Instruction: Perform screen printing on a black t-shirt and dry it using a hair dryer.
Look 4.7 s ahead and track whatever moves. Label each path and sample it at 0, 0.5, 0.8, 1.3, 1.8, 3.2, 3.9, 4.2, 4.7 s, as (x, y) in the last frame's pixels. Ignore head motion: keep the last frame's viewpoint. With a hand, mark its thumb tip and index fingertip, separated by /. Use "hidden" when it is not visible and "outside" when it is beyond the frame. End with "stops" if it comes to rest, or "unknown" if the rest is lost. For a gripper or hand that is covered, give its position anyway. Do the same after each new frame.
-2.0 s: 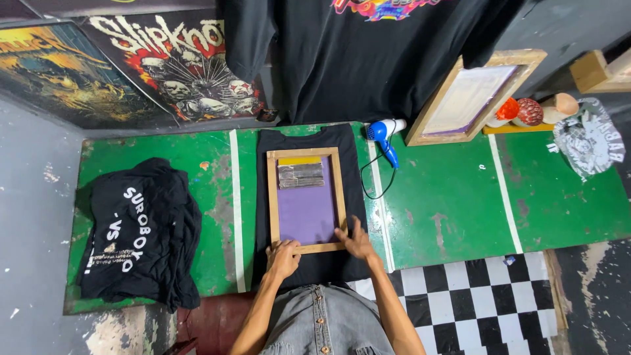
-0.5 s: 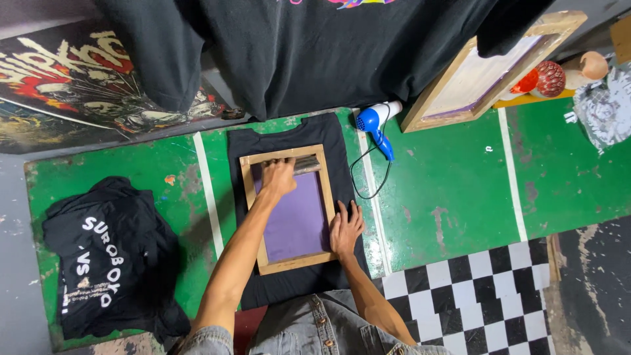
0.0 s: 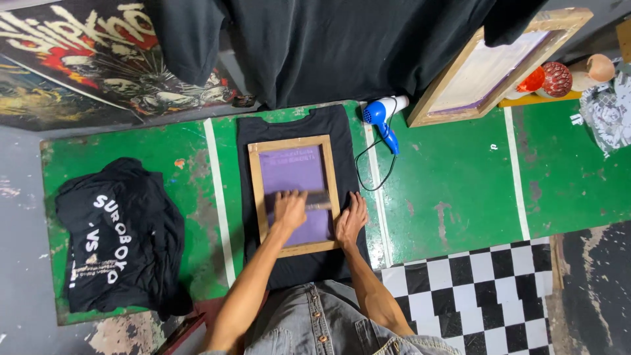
squeegee with yellow blade: (304, 201) (305, 217) (301, 156) (305, 209) (307, 211) (304, 192) (304, 169) (308, 235) (304, 181)
left hand: (302, 211)/(303, 194) (302, 223)/(302, 217) (297, 165)/(297, 157) (303, 216)/(303, 200) (301, 216)/(299, 214) (303, 200)/(301, 197) (302, 181)/(302, 163) (304, 244)/(307, 224) (302, 189)/(298, 187)

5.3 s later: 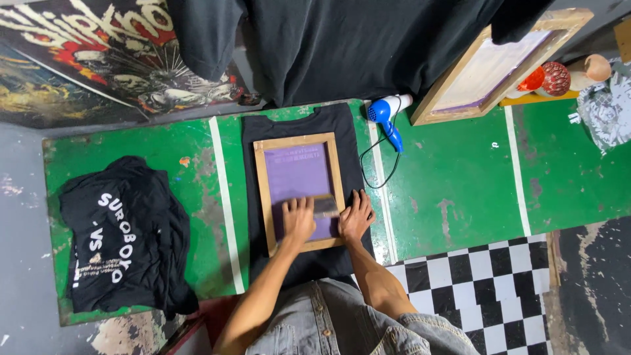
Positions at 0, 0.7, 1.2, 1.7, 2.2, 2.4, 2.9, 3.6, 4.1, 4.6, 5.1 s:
squeegee with yellow blade: (312, 206) (303, 186) (297, 163) stops
left hand: (310, 220)/(309, 197) (299, 194)/(300, 181) (289, 180)/(297, 153) (298, 230)/(297, 211) (294, 252)/(296, 238) (292, 253)/(295, 241) (295, 251)/(296, 242) (290, 255)/(292, 241) (291, 248)/(292, 232) (292, 243)/(292, 230) (295, 250)/(293, 236)
right hand: (348, 207)/(353, 190) (347, 209)/(354, 190) (349, 208)/(354, 190) (352, 205)/(355, 191) (323, 245)/(334, 220) (323, 254)/(333, 234) (328, 253)/(336, 239) (329, 247)/(339, 229) (346, 227)/(358, 214) (339, 214)/(356, 202) (336, 223)/(348, 213)

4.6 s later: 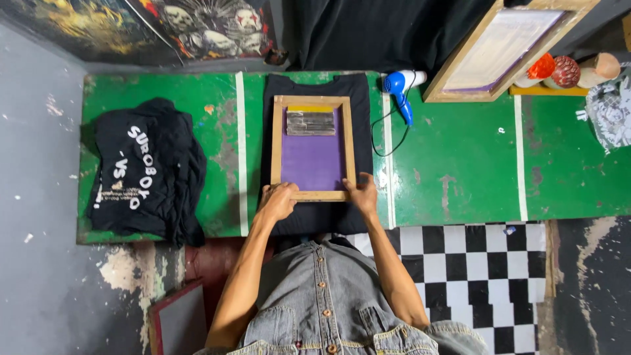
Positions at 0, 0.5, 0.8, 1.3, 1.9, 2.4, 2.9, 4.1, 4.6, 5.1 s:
wooden printing screen with purple mesh: (312, 148) (311, 150) (309, 150) (311, 158) (319, 153) (415, 176) (454, 171) (468, 163) stops
blue and white hair dryer: (400, 84) (400, 84) (400, 84) (400, 84) (400, 84) (400, 84) (400, 84) (400, 84) (403, 86) (406, 123)
left hand: (295, 201)/(297, 190) (298, 212)/(297, 198) (302, 218)/(299, 202) (277, 163)/(277, 162) (287, 157)/(278, 156) (384, 183)/(373, 179) (425, 170)/(415, 165) (412, 157)/(403, 154) (366, 178)/(362, 176) (359, 180)/(358, 178)
right hand: (344, 181)/(360, 174) (339, 189)/(351, 183) (336, 191)/(349, 181) (336, 161)/(351, 151) (349, 149)/(360, 139) (446, 171)/(454, 166) (483, 169)/(488, 165) (439, 145)/(438, 145) (394, 114)/(408, 105) (404, 149)/(408, 147)

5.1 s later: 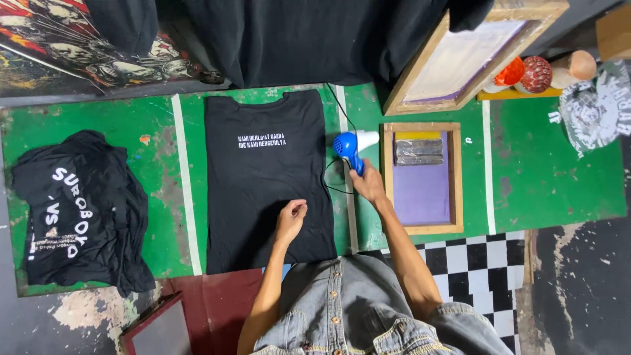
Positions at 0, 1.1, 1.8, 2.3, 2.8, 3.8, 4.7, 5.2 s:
blue and white hair dryer: (349, 145) (339, 251) (312, 220) (334, 195) (262, 192) (288, 168) (243, 175) (261, 172)
left hand: (306, 206)/(306, 203) (350, 253)/(344, 245) (321, 234)/(319, 222) (237, 187)/(238, 176) (238, 179)/(232, 159) (245, 171)/(243, 150) (250, 165)/(248, 143) (251, 170)/(249, 145)
right hand: (351, 171)/(357, 167) (344, 272)/(346, 253) (315, 242)/(316, 237) (326, 193)/(324, 207) (262, 209)/(265, 208) (283, 180)/(288, 189) (246, 194)/(256, 197) (260, 189)/(267, 197)

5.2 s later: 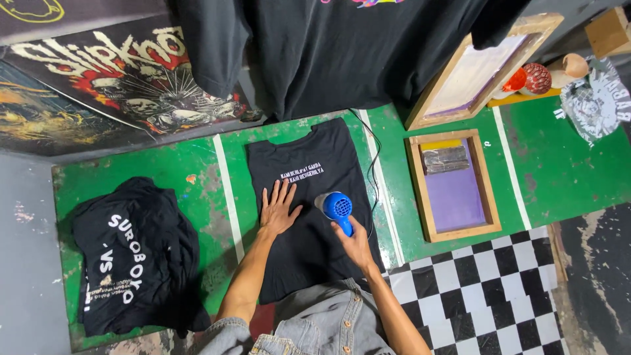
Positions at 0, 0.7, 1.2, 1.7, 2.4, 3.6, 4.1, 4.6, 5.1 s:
blue and white hair dryer: (337, 207) (352, 203) (347, 202) (329, 207) (326, 200) (398, 192) (323, 225) (404, 192) (316, 223)
left hand: (300, 207)/(295, 185) (331, 239)/(330, 215) (327, 233)/(324, 211) (324, 232)/(321, 213) (313, 223)/(305, 208) (294, 210)/(285, 189) (306, 221)/(308, 201) (302, 212)/(292, 192) (312, 225)/(312, 204)
right hand: (329, 223)/(337, 230) (345, 219)/(351, 224) (341, 219)/(349, 223) (326, 224)/(332, 225) (317, 215)/(323, 217) (385, 202)/(384, 211) (321, 243)/(329, 247) (393, 201)/(394, 215) (320, 242)/(325, 237)

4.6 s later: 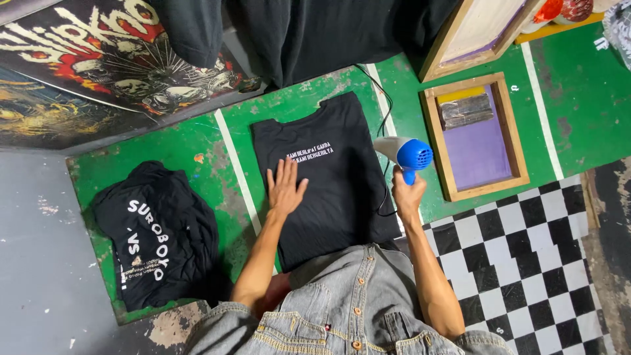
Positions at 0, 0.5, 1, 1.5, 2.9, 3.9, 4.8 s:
blue and white hair dryer: (409, 155) (317, 192) (373, 162) (325, 159) (323, 181) (318, 192) (329, 184)
left hand: (306, 180)/(295, 161) (317, 193)/(317, 172) (312, 186)/(303, 165) (318, 187)/(312, 166) (322, 187)/(315, 163) (320, 190)/(320, 166) (332, 191)/(326, 163)
right hand: (398, 165)/(399, 181) (322, 211)/(328, 206) (369, 179)/(374, 185) (323, 180)/(327, 181) (319, 201)/(323, 199) (313, 210)/(320, 212) (324, 204)/(328, 204)

